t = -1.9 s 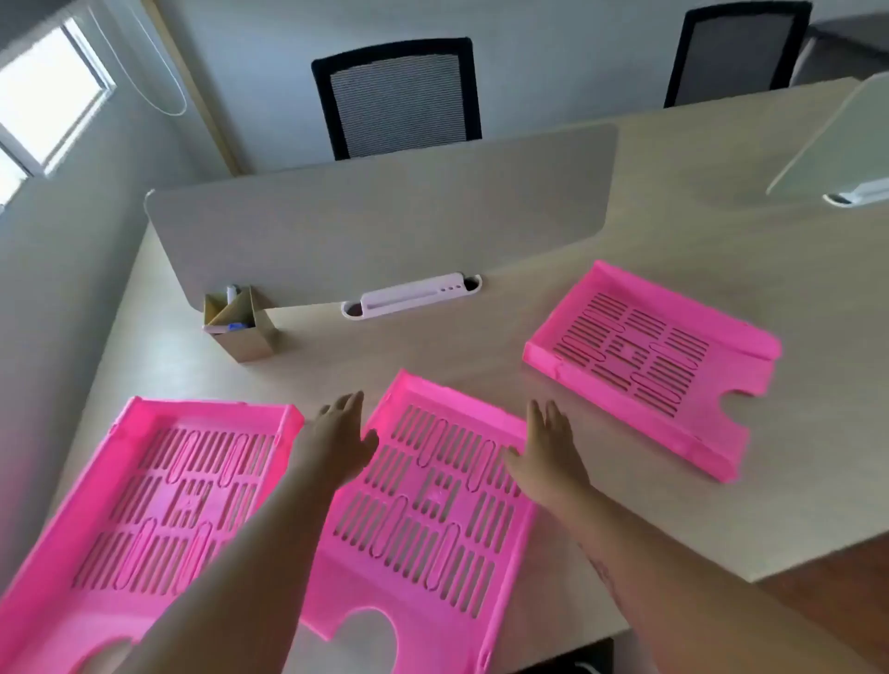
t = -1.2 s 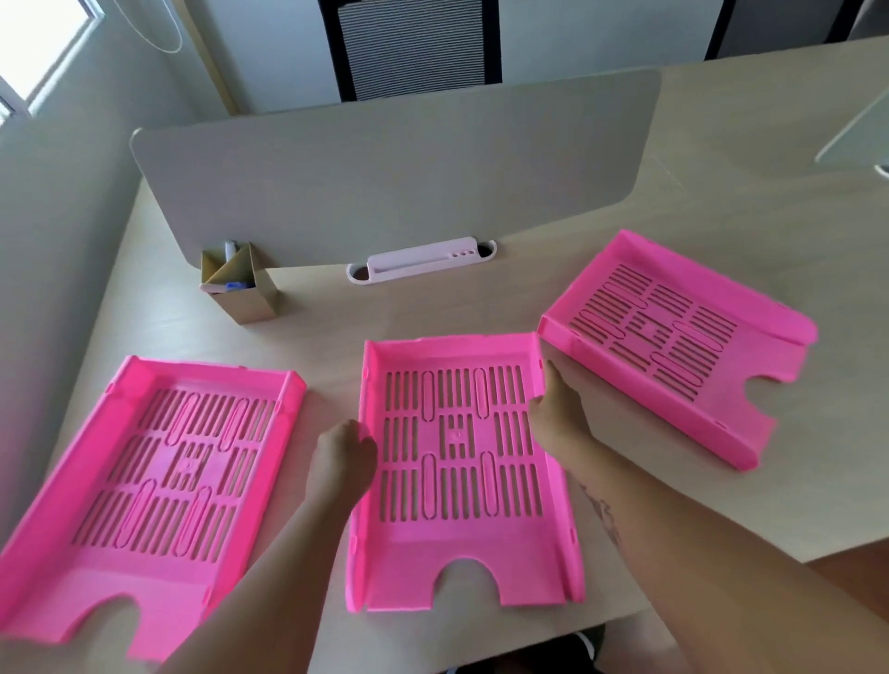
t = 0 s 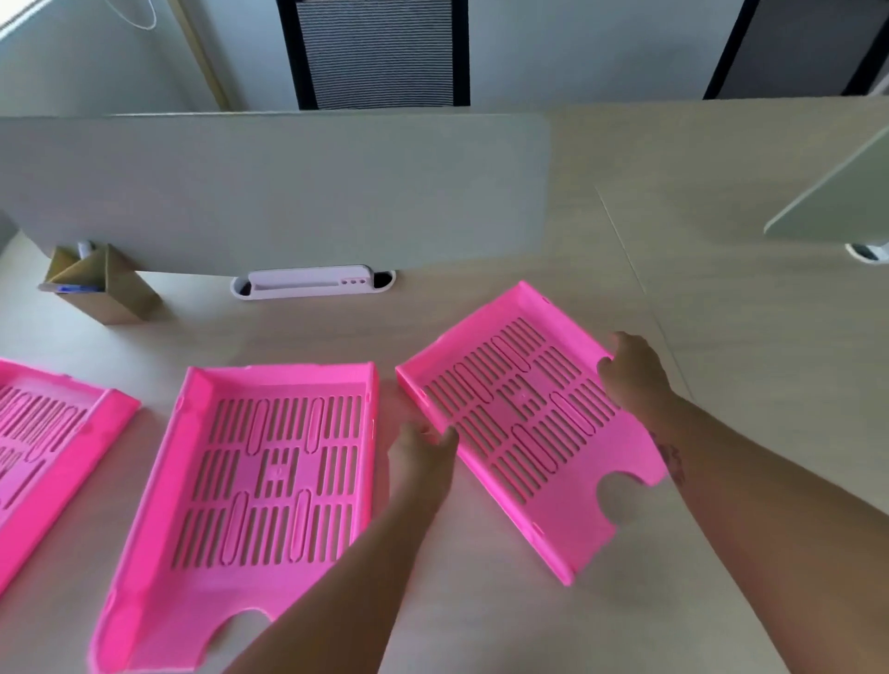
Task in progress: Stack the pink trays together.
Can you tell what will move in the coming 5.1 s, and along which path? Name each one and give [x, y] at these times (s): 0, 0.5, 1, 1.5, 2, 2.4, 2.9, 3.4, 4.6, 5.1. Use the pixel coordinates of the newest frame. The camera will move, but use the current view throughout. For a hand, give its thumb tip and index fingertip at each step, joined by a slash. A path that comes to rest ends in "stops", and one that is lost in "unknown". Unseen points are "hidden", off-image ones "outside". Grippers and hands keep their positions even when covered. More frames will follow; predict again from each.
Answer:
pink plastic letter tray: [531, 417] [530, 401] [266, 476] [252, 488] [258, 480] [252, 476] [271, 440] [278, 429] [292, 403] [290, 402]
left hand: [450, 429]/[442, 440] [424, 394]/[422, 408] [133, 434]/[132, 443] [135, 440]/[143, 447] [113, 496]/[164, 513] [117, 507]/[170, 517] [143, 557]/[164, 540] [146, 554]/[161, 526] [166, 523]/[184, 513] [168, 518]/[188, 519]
right hand: [613, 358]/[617, 343] [613, 353]/[616, 361] [381, 442]/[392, 466] [355, 458]/[356, 493] [353, 479]/[363, 478] [324, 489]/[347, 488] [355, 543]/[373, 523] [367, 519]/[385, 496] [381, 498]/[393, 473] [380, 489]/[394, 464]

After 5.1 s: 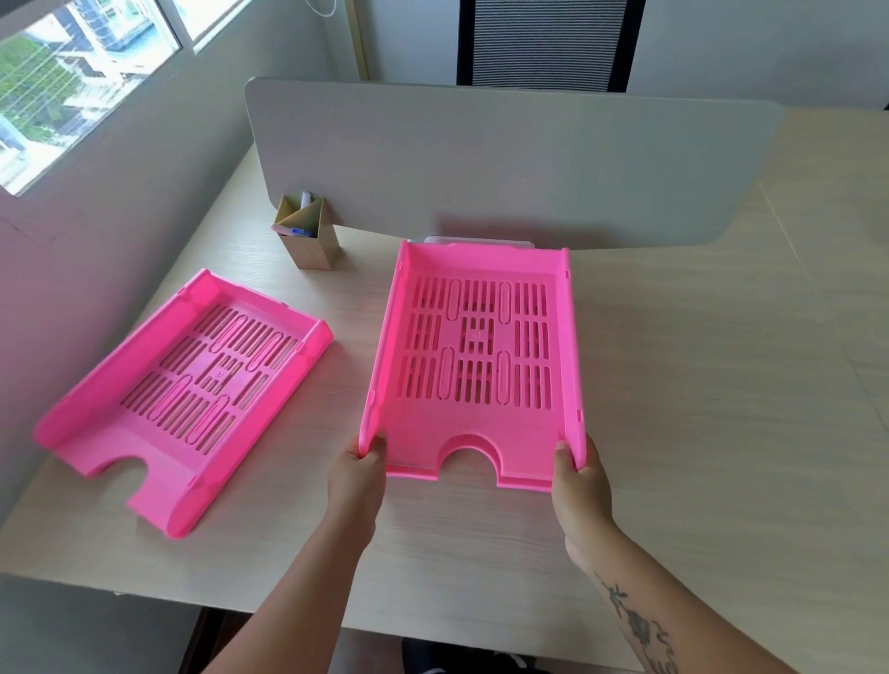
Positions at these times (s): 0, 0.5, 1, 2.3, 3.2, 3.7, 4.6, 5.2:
pink plastic letter tray: [201, 389] [201, 389] [201, 389] [437, 308] [484, 325] [481, 319] [478, 323] [477, 327]
left hand: [378, 433]/[387, 438] [389, 423]/[376, 420] [153, 414]/[153, 400] [307, 356]/[315, 330] [377, 368]/[398, 372] [372, 369]/[393, 376] [376, 419]/[390, 390] [397, 415]/[391, 401]
right hand: [566, 443]/[570, 425] [545, 442]/[583, 449] [294, 486]/[307, 483] [538, 349]/[531, 311] [586, 367]/[573, 325] [590, 359]/[580, 317] [578, 373]/[571, 334] [556, 410]/[568, 381]

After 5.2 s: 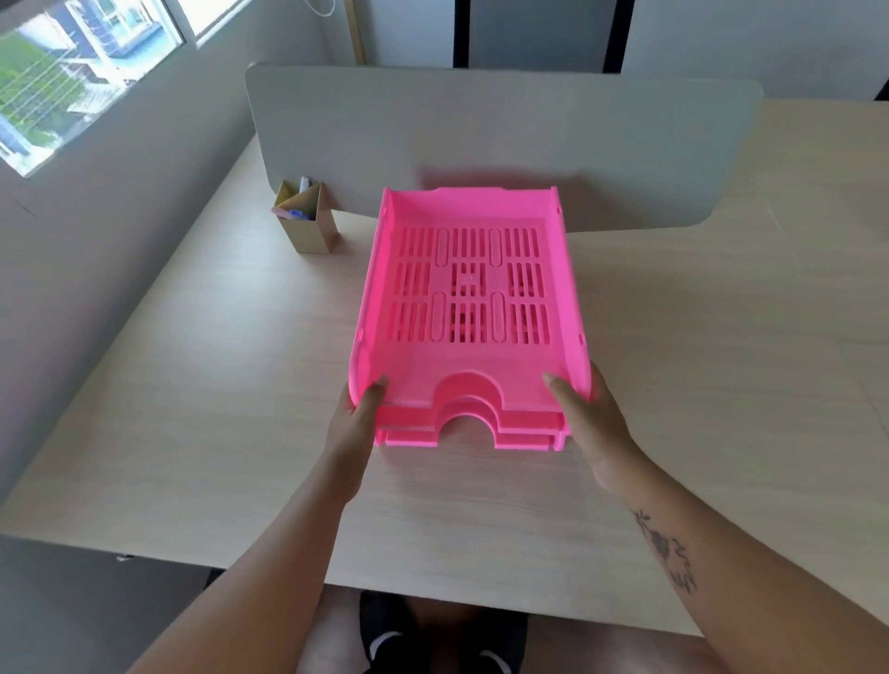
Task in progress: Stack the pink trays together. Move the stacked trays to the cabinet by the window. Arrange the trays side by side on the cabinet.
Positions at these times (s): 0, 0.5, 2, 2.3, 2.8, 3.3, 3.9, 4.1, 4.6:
left hand: [390, 379]/[386, 370] [377, 367]/[390, 371] unknown
right hand: [542, 372]/[556, 349] [554, 366]/[543, 363] unknown

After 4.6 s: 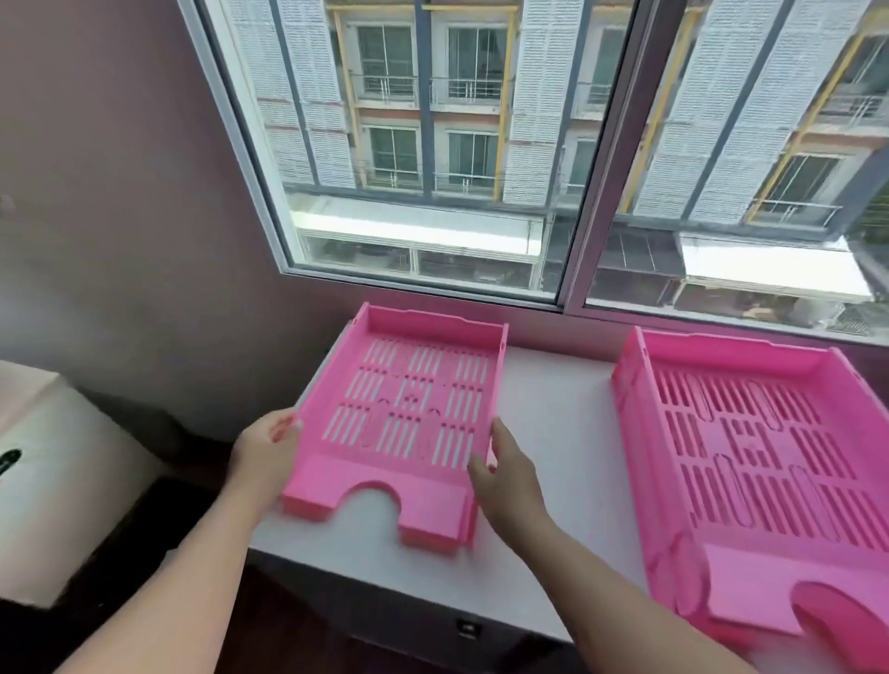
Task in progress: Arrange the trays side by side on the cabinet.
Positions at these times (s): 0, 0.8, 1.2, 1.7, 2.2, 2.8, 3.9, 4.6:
pink plastic letter tray: [736, 500] [736, 500] [736, 500] [736, 500] [736, 500] [736, 500] [736, 500] [791, 480]
pink plastic letter tray: [761, 467] [763, 479] [832, 489] [611, 409] [608, 437] [574, 452] [581, 438] [578, 435]
pink plastic letter tray: [403, 414] [389, 408] [389, 408] [389, 408] [389, 408] [389, 408] [389, 408] [396, 397]
left hand: [296, 427]/[295, 415] [701, 475]/[694, 478] [752, 488]/[782, 508] [516, 406]/[526, 410] [515, 436]/[516, 437] [482, 450]/[475, 411] [504, 495]/[466, 438] [486, 478]/[461, 434]
right hand: [475, 453]/[489, 411] outside outside [769, 453]/[741, 439] [752, 484]/[736, 465] [704, 500]/[705, 486] [670, 551]/[727, 501] [684, 537]/[716, 493]

